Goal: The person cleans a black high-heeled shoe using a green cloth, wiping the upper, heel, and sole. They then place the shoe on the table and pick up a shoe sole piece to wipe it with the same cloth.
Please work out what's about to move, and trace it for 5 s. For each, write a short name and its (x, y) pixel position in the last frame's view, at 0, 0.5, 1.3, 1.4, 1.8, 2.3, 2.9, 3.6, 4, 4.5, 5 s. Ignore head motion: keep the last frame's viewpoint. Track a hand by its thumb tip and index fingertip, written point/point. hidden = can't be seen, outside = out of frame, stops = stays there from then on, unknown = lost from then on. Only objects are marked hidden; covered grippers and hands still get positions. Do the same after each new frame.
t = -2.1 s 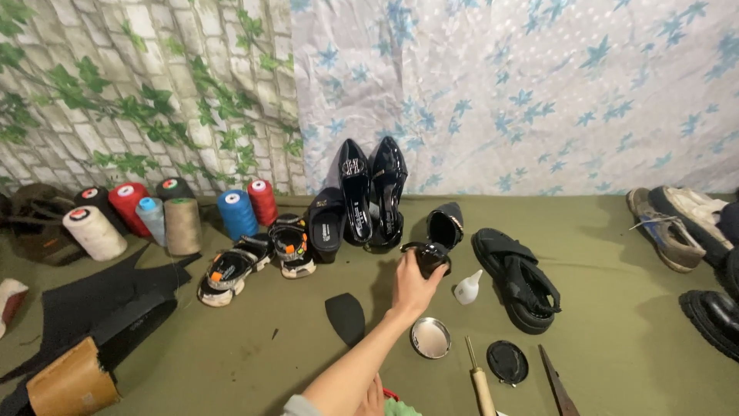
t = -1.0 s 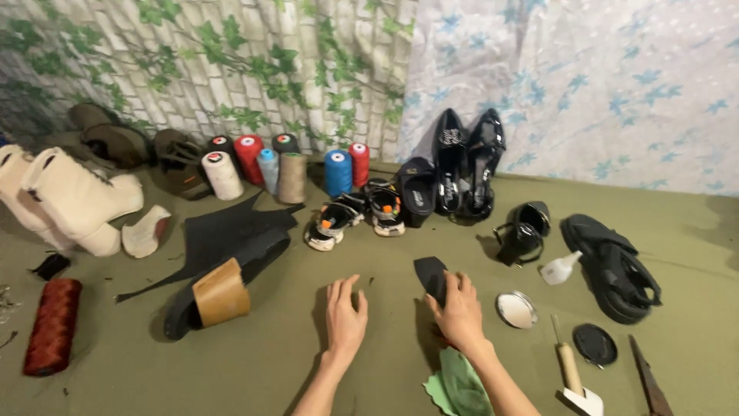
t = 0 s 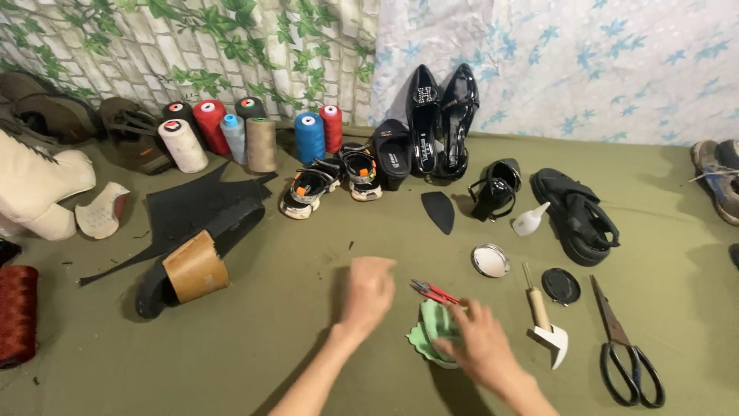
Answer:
green cloth: (433, 334) (459, 272) (388, 229) (399, 206) (347, 280) (311, 304) outside (345, 324) outside (317, 353) (272, 306)
red thread snips: (436, 294) (404, 278) (272, 264) (271, 261) (267, 261) (264, 264) (262, 261) (263, 261) (261, 263) (266, 253) (268, 249)
left hand: (385, 275)/(391, 261) (398, 287)/(396, 286) (276, 266)/(274, 267) (274, 265)/(273, 266) (271, 265)/(271, 269) (263, 263)/(266, 266) (261, 261)/(262, 268) (262, 261)/(265, 268) (262, 262)/(264, 267) (266, 255)/(265, 261) (270, 252)/(271, 259)
right hand: (438, 337)/(447, 300) (479, 283)/(476, 249) (383, 221)/(381, 215) (395, 211)/(394, 197) (354, 281)/(341, 266) (327, 306)/(301, 295) outside (368, 344)/(348, 321) outside (346, 358)/(319, 345) (271, 340)/(254, 318)

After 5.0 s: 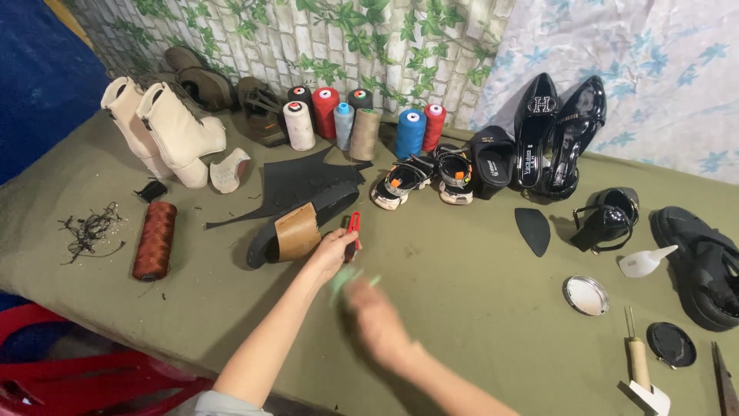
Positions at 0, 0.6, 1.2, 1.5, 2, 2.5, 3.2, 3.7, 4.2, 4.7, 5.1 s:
green cloth: (346, 285) (473, 312) (494, 234) (515, 326) (527, 343) (560, 368) (509, 309) (474, 252) (374, 252) (313, 373) (427, 216)
red thread snips: (352, 232) (357, 236) (356, 236) (356, 238) (357, 238) (358, 236) (356, 236) (357, 237) (335, 210) (333, 193) (369, 229)
left hand: (358, 235)/(358, 242) (359, 243)/(359, 245) (362, 244)/(360, 244) (363, 245)/(360, 245) (363, 246)/(360, 246) (363, 244)/(359, 245) (361, 243)/(358, 243) (360, 242)/(360, 244) (341, 223)/(342, 223) (340, 207)/(337, 210) (372, 241)/(369, 244)
right hand: (352, 315)/(342, 291) (490, 345)/(485, 319) (514, 255)/(504, 233) (545, 322)/(528, 308) (565, 365)/(544, 338) (606, 388)/(584, 367) (501, 338)/(505, 314) (472, 270)/(480, 252) (391, 260)/(386, 241) (341, 364)/(311, 352) (439, 234)/(431, 210)

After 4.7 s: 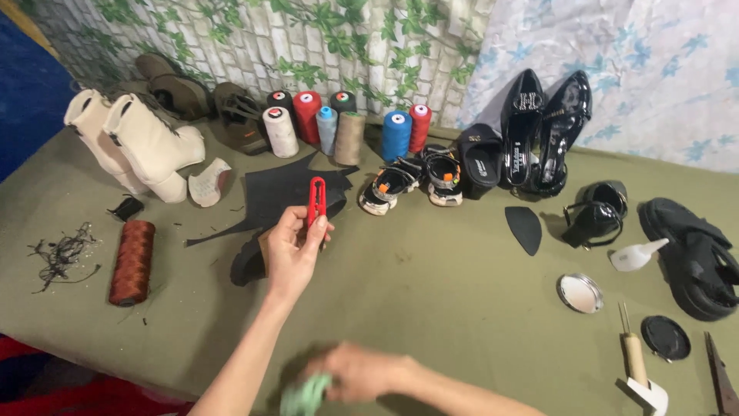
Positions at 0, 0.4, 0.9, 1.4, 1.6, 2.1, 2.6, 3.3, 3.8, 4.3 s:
green cloth: (305, 394) (417, 221) (437, 262) (418, 242) (470, 280) (486, 272) outside (566, 415) (530, 380) (530, 380)
red thread snips: (316, 207) (357, 240) (346, 253) stops
left hand: (324, 221)/(322, 224) (360, 251)/(357, 255) (351, 262)/(348, 262) stops
right hand: (334, 383)/(302, 373) (430, 239)/(420, 215) (449, 251)/(429, 250) (447, 248)/(420, 240) (490, 270)/(463, 274) (514, 288)/(495, 273) outside outside (561, 315)/(561, 290) (559, 296)/(572, 271)

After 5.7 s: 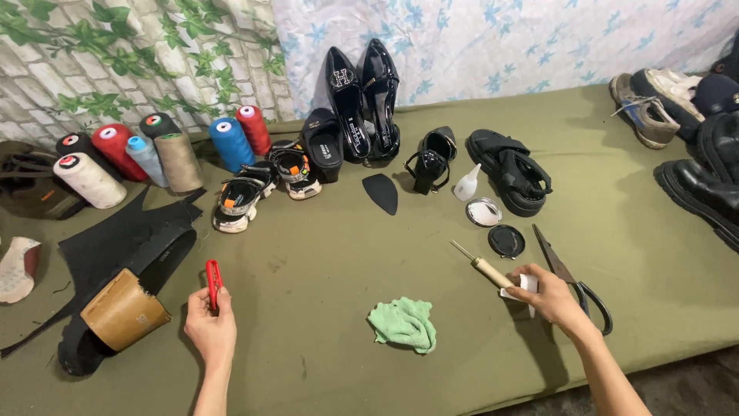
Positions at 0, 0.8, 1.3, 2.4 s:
red thread snips: (214, 283) (214, 283) (213, 282) (429, 228)
white and black T-shaped scrap: (522, 288) (509, 270) hidden (529, 285)
left hand: (222, 291)/(216, 290) (222, 290)/(217, 290) (221, 290)/(217, 291) (438, 240)/(431, 234)
right hand: (508, 290)/(512, 282) (501, 243)/(476, 231) (513, 264)/(519, 257) (484, 279)/(496, 284)

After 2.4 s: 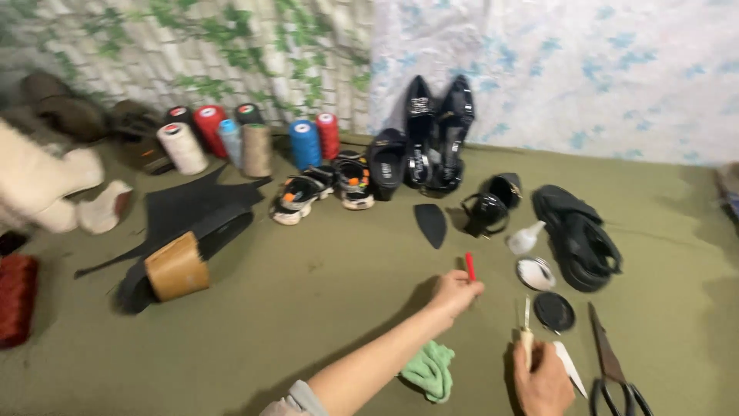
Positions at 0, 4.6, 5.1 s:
left hand: (478, 288)/(472, 280) (222, 287)/(221, 287) (225, 289)/(225, 285)

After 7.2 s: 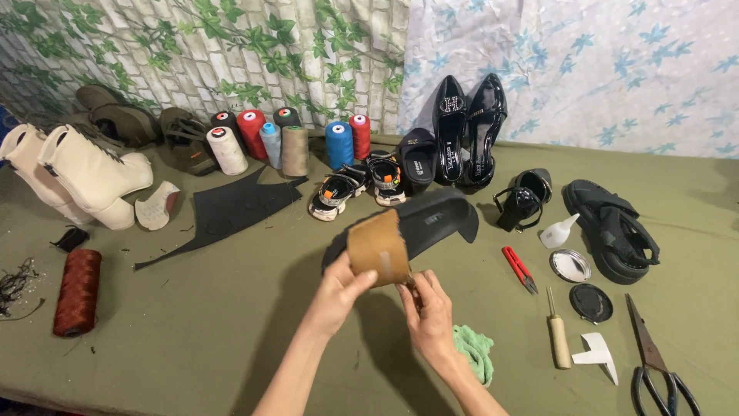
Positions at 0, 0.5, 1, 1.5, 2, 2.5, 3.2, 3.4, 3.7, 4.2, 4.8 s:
black slide sandal with tan strap: (390, 239) (373, 249) (371, 256) (377, 262) (390, 249) (393, 263) (397, 271) (397, 268) (389, 258) (393, 248) (384, 259)
left hand: (375, 272)/(376, 241) (335, 249)/(344, 231) (365, 242)/(374, 238) (412, 222)/(410, 202) (398, 302)/(391, 284) (399, 301)/(381, 278) (413, 286)/(409, 287) (410, 273)/(417, 275) (405, 263)/(406, 260) (403, 257)/(403, 268) (388, 266)/(382, 281)
right hand: (404, 287)/(402, 283) (412, 290)/(401, 277) (369, 291)/(373, 290) (379, 266)/(381, 289) (421, 258)/(419, 262) (417, 274)/(412, 275) (421, 282)/(407, 291) (419, 286)/(409, 293) (418, 296)/(415, 294) (447, 303)/(444, 296) (434, 324)/(435, 317)

